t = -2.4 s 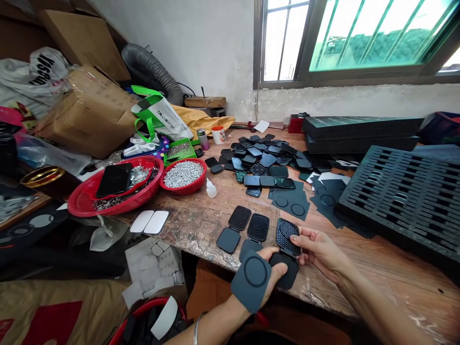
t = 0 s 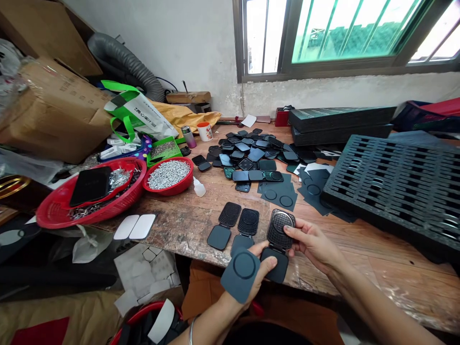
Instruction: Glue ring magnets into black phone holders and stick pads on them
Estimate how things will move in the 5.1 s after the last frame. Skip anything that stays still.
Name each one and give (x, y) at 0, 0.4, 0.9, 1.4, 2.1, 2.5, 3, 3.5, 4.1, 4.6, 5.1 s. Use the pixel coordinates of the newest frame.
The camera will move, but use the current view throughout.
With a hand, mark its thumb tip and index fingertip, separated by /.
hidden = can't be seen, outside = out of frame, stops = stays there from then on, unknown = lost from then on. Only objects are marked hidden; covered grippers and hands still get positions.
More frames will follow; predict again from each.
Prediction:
black hinged phone holder: (277, 248) (276, 243) (267, 242) (265, 237) (263, 231) stops
black hinged phone holder: hidden hidden hidden (254, 175) (255, 175) (248, 220) (275, 242) (288, 253) (294, 259) (293, 248) (292, 242)
dark pad with embossed ring: (241, 273) (237, 287) (233, 282) (229, 283) (213, 254) (219, 238) (241, 257) (253, 272) (256, 272) (254, 274) (258, 278)
left hand: (274, 259)/(271, 242) (267, 258)/(265, 237) (246, 253)/(252, 239) (245, 250)/(248, 239) (238, 226)/(241, 220) (253, 228)/(257, 222) (278, 245)/(281, 230) (294, 260)/(296, 248) (297, 265)/(297, 260) (296, 268)/(287, 249) (283, 259)/(285, 252)
right hand: (284, 228)/(280, 230) (277, 225)/(281, 216) (268, 230)/(267, 213) unknown

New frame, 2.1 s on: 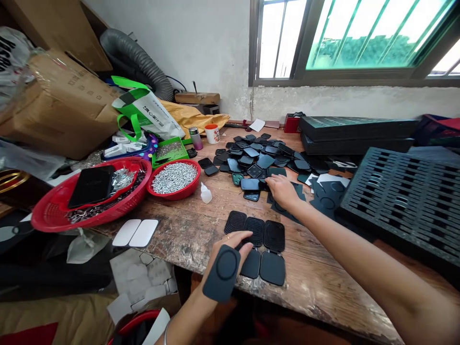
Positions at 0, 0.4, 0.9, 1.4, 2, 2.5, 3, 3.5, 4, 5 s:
black hinged phone holder: (267, 184) (266, 239) (299, 269) (314, 282) (320, 289) (315, 273) (312, 265) (302, 265) stops
dark pad with embossed ring: (222, 272) (231, 256) (256, 280) (270, 299) (272, 298) (267, 298) (272, 304) (271, 313) (265, 300) (251, 271)
left hand: (250, 242)/(254, 234) (271, 247)/(272, 239) (299, 270)/(300, 251) (317, 290)/(318, 273) (321, 296)/(317, 287) (318, 298)/(303, 270) (301, 283)/(302, 274) (292, 284)/(297, 268) (293, 289)/(297, 268) (289, 251)/(287, 244)
right hand: (269, 184)/(264, 182) (297, 261)/(282, 248) (308, 258)/(300, 247) (323, 263)/(318, 259) (329, 270)/(326, 264) (311, 248)/(311, 244) (309, 240)/(308, 233) (304, 243)/(298, 234) (289, 219)/(287, 221) (291, 234)/(285, 226)

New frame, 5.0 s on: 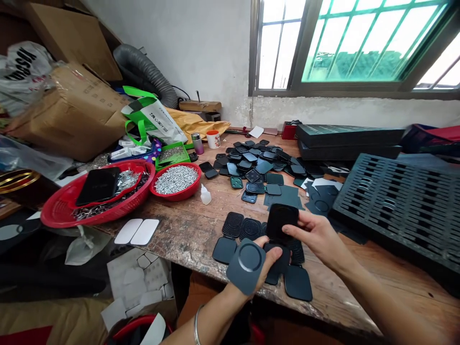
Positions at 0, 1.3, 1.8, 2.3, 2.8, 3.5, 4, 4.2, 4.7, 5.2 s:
black hinged phone holder: (279, 242) (322, 268) stops
black hinged phone holder: hidden hidden hidden (267, 201) (337, 278) (352, 272) (360, 275) (358, 275) (381, 295) (383, 306)
dark pad with embossed ring: (247, 265) (274, 305) (256, 290) (245, 272) (288, 309) (294, 308) (298, 308) (295, 306) (317, 305) (320, 316)
left hand: (282, 246)/(280, 242) (298, 297)/(302, 269) (289, 272)/(294, 262) (281, 255)/(265, 221) (336, 308)/(329, 267) (319, 298)/(330, 277) (319, 297)/(326, 277) (318, 294)/(326, 275) (373, 303)/(374, 300) (376, 314)/(375, 322)
right hand: (283, 230)/(279, 224) (323, 251)/(317, 241) (265, 196)/(264, 191) (273, 204)/(272, 212) (341, 259)/(328, 249) (349, 266)/(335, 245) (362, 278)/(368, 266) (361, 294)/(376, 291) (388, 289)/(382, 274) (390, 286)/(371, 274)

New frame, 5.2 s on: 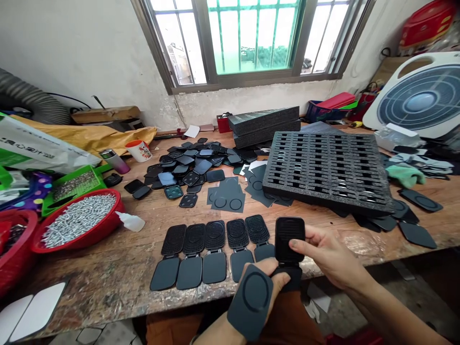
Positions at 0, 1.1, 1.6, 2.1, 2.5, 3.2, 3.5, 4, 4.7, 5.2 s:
black hinged phone holder: (289, 264) (283, 248) (275, 242) stops
small white glue bottle: (132, 222) (132, 222) (132, 222) (160, 226) (193, 220) (184, 216) (186, 215) (187, 220) (171, 223) (189, 222)
dark pad with embossed ring: (251, 301) hidden (137, 271) (115, 263) (141, 310) (159, 322) (158, 323) (159, 322) stops
left hand: (288, 272)/(292, 277) (271, 285)/(274, 261) (154, 235)/(148, 227) (148, 227)/(159, 225) (168, 262)/(170, 249) (173, 283)/(173, 266) stops
right hand: (290, 244)/(280, 240) (274, 251)/(264, 226) (279, 237)/(271, 214) (197, 255)/(200, 235) (185, 221)/(191, 218) (172, 216)/(181, 216) (174, 217)/(181, 215) (176, 224)/(181, 223) (161, 227)/(167, 227) (176, 224)/(187, 223)

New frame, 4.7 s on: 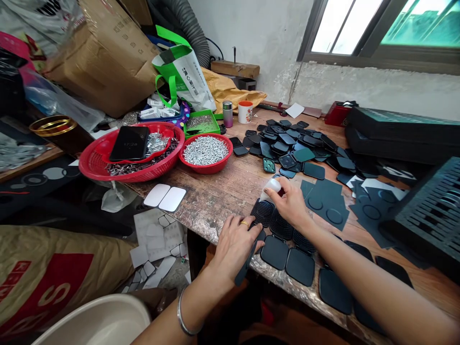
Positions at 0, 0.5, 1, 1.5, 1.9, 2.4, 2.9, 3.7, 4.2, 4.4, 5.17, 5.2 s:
small white glue bottle: (270, 190) (286, 198) (308, 199) (306, 201) (292, 206) (309, 198) (330, 207) (314, 207) (360, 219) (364, 224) (347, 229) (345, 227)
dark pad with embossed ring: (246, 263) (245, 261) (269, 274) (262, 283) (263, 283) (266, 279) (284, 296) (296, 300) (303, 302) (314, 312) hidden hidden
left hand: (263, 242)/(263, 227) (261, 241)/(263, 227) (289, 266)/(285, 239) (285, 261)/(284, 239) (284, 260)/(284, 238) (286, 260)/(286, 237) (310, 281)/(309, 251) (307, 276)/(309, 251) (331, 288)/(332, 260) (344, 304)/(342, 269) (340, 297)/(340, 268) (340, 297)/(340, 267)
right hand: (269, 189)/(273, 192) (283, 195)/(290, 200) (308, 194)/(308, 198) (306, 200)/(310, 203) (292, 205)/(298, 210) (311, 193)/(312, 198) (332, 204)/(331, 208) (317, 208)/(318, 207) (367, 213)/(362, 220) (372, 220)/(367, 225) (353, 229)/(355, 233) (351, 228)/(352, 230)

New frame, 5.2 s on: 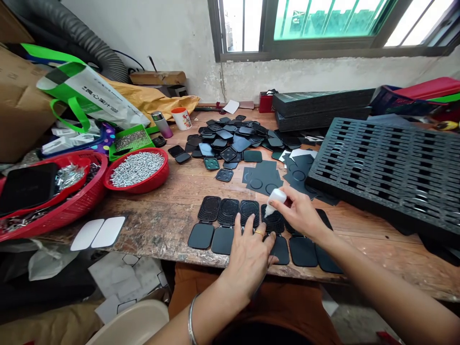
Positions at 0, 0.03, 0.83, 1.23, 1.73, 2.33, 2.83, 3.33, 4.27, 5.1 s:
small white glue bottle: (276, 200) (274, 199) (320, 197) (308, 193) (304, 204) (327, 194) (341, 199) (347, 207) (355, 210) hidden
dark pad with embossed ring: hidden hidden (282, 285) hidden hidden hidden hidden hidden (310, 284) hidden
left hand: (279, 259)/(276, 235) (278, 259)/(276, 234) (301, 262)/(299, 234) (304, 262)/(302, 235) (304, 261)/(302, 234) (307, 262)/(303, 235) (333, 263)/(326, 239) (331, 263)/(324, 236) (337, 270)/(326, 245) unknown
right hand: (273, 200)/(277, 202) (272, 199)/(274, 200) (320, 192)/(318, 196) (305, 190)/(305, 191) (301, 203)/(303, 204) (328, 188)/(326, 192) (339, 195)/(339, 197) (343, 207)/(345, 207) (361, 206)/(354, 201) (260, 221)/(259, 213)

